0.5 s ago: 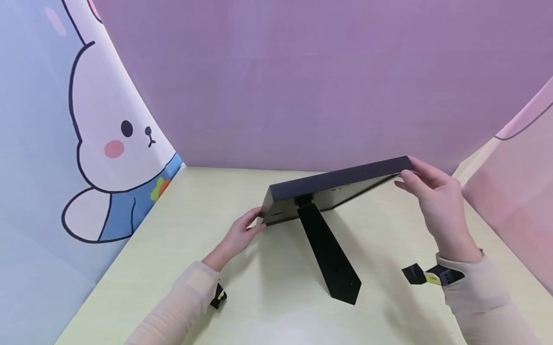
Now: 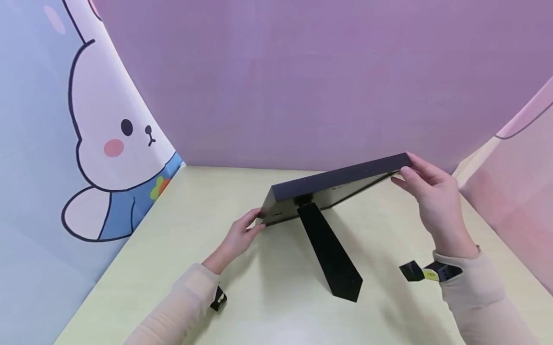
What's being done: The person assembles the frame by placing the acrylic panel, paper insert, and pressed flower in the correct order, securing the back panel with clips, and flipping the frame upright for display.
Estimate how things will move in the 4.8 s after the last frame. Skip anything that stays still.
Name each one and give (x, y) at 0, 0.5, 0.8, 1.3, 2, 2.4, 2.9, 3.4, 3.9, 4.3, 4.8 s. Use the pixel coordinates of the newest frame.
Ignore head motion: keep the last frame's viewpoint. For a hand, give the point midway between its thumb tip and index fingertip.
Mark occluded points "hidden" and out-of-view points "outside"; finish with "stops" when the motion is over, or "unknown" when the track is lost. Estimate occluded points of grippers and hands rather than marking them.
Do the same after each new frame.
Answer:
black picture frame with pressed flowers: (329, 192) (327, 191) (326, 192) (333, 201) (336, 207) (335, 208) (333, 208) (329, 205) (327, 206) (331, 208) (333, 213)
left hand: (264, 218) (264, 224) (267, 230) (278, 246) (281, 252) (272, 252) (271, 257) (273, 258) (282, 268) (290, 277) (281, 250)
right hand: (402, 162) (401, 157) (401, 153) (403, 150) (410, 153) (385, 180) (375, 183) (375, 176) (384, 167) (395, 166) (410, 191)

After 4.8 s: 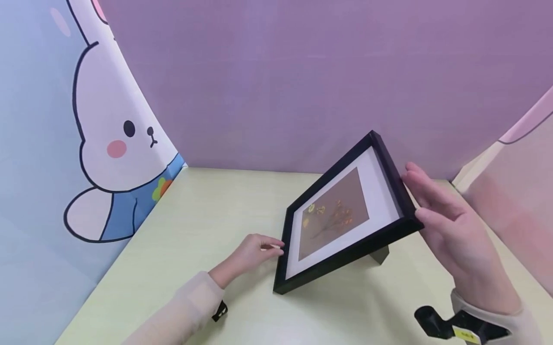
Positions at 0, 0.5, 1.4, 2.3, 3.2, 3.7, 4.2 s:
left hand: (283, 251) (282, 241) (274, 247) (262, 225) (267, 215) (263, 228) unknown
right hand: (412, 191) (402, 203) (400, 189) (411, 181) (414, 182) (413, 162) unknown

